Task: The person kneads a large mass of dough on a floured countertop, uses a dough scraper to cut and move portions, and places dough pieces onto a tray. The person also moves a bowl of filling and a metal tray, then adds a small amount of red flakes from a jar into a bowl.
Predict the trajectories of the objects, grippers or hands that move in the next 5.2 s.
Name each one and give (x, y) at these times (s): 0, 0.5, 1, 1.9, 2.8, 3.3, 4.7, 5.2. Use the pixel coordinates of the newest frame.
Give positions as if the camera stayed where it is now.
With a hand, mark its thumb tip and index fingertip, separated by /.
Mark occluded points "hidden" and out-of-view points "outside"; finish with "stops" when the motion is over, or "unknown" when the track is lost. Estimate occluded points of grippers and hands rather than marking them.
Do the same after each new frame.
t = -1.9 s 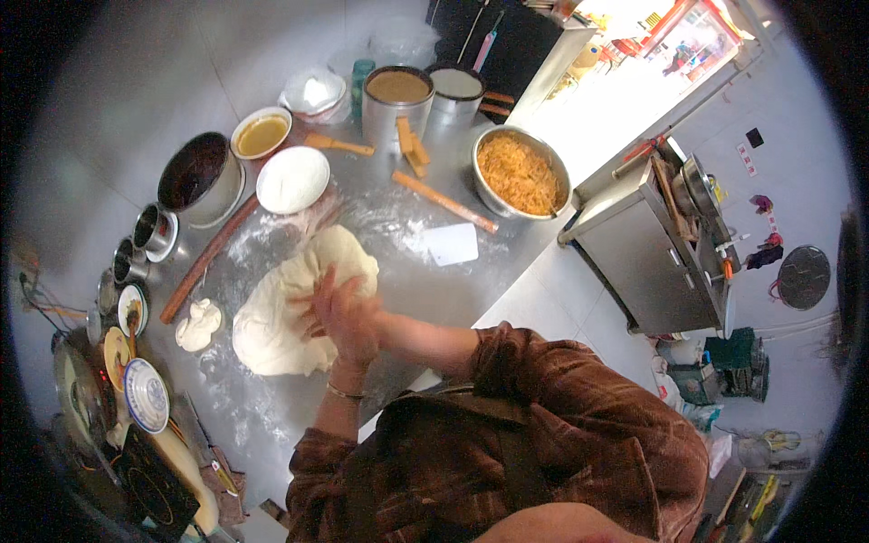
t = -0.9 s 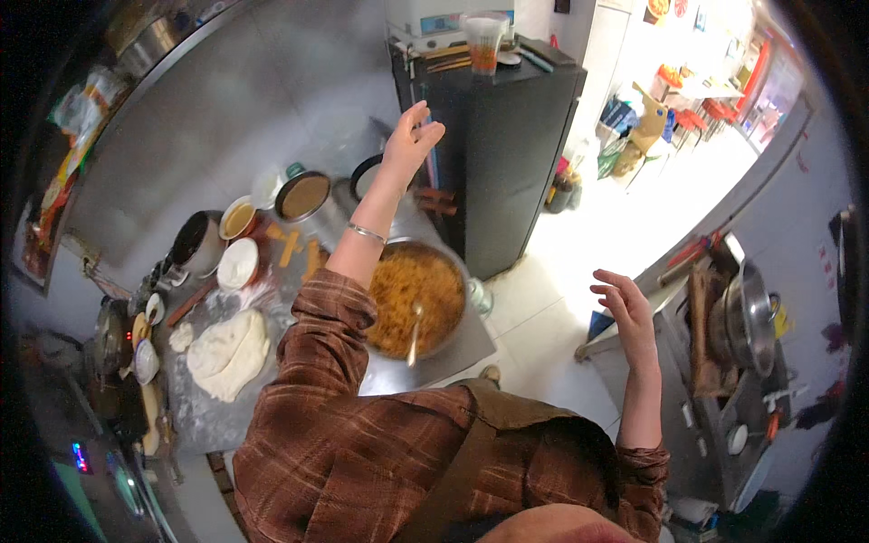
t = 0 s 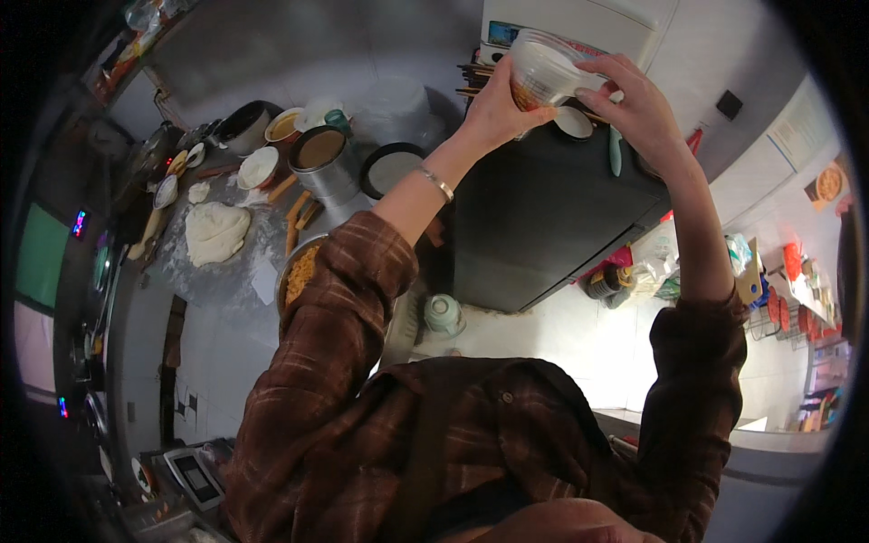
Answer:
clear plastic cup with orange print: (543, 75) (505, 69) (522, 66) (468, 97) (574, 247) (711, 340) hidden (785, 447)
clear plastic cup with orange print: hidden hidden hidden hidden hidden hidden (768, 435) (745, 485)
clear plastic cup with orange print: hidden hidden hidden (572, 23) (531, 96) (531, 96) hidden hidden
left hand: (554, 117)/(516, 55) (513, 120)/(469, 47) (534, 115)/(482, 30) (480, 130)/(426, 69) (565, 296)/(561, 196) (695, 351)/(728, 312) (783, 380)/(788, 394) (787, 448)/(783, 454)
right hand: (588, 90)/(586, 69) (560, 60)/(551, 61) (575, 62)/(569, 56) (620, 25)/(612, 14) (650, 178)/(643, 162) (724, 344)/(720, 345) (773, 454)/(772, 452) (755, 494)/(755, 492)

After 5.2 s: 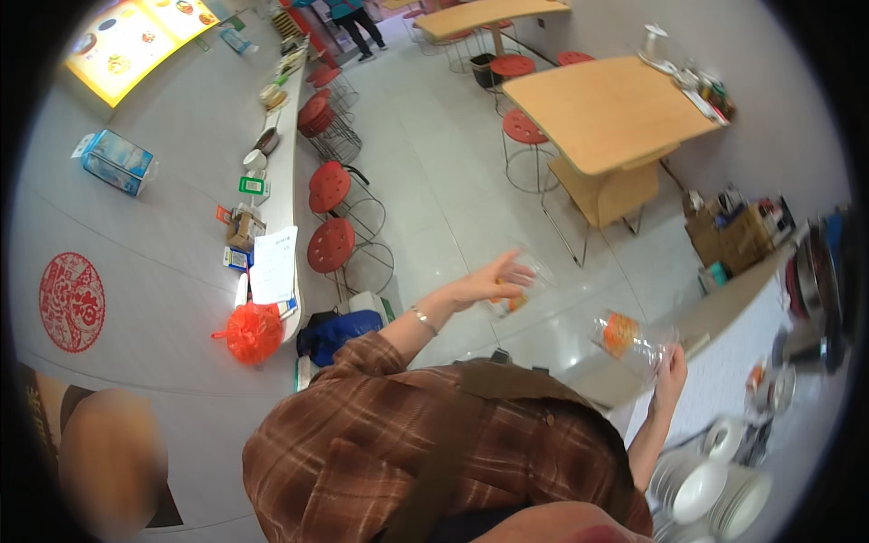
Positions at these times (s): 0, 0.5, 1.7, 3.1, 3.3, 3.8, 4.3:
clear plastic cup with orange print: (516, 285) (652, 193) (777, 301) (783, 294) stops
clear plastic cup with orange print: (627, 339) (675, 303) (736, 316) (740, 337) stops
steel bowl of white powder: (774, 391) (774, 391) (774, 391) (774, 391) (774, 391) (775, 381) (790, 330)
metal spoon: hidden hidden (801, 346) (801, 346) (801, 346) (796, 367) (821, 307)
left hand: (520, 291)/(522, 251) (651, 214)/(645, 184) (760, 311)/(776, 296) (733, 334)/(754, 326) (734, 324)/(755, 319) (743, 267)/(754, 268) (785, 264)/(787, 265)
right hand: (663, 350)/(659, 351) (708, 317)/(706, 320) (739, 364)/(735, 366) (738, 388)/(733, 394) (764, 392)/(758, 400) (769, 400)/(765, 403) (789, 352)/(786, 356)

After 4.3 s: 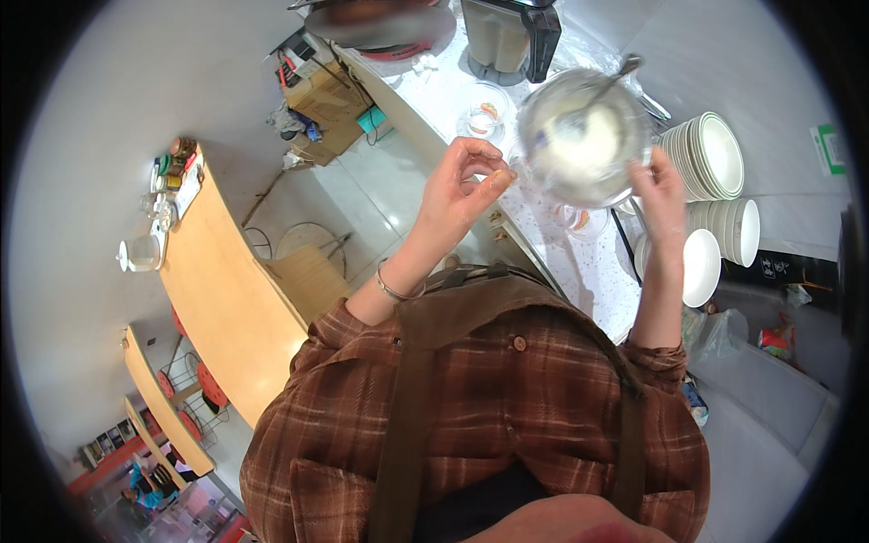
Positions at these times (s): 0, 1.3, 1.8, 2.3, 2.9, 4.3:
steel bowl of white powder: (582, 138) (439, 191) (440, 172) (449, 146) (422, 163) (478, 169)
metal spoon: (599, 95) (452, 196) (441, 176) (455, 129) (484, 101) (483, 159)
left hand: (495, 178)/(489, 164) (396, 205)/(381, 218) (399, 182)/(385, 193) (409, 154)/(394, 162) (389, 168)/(378, 179) (444, 172)/(428, 179)
right hand: (628, 161)/(625, 158) (487, 207)/(475, 196) (488, 166)/(476, 170) (519, 126)/(505, 128) (515, 124)/(507, 115) (529, 177)/(514, 175)

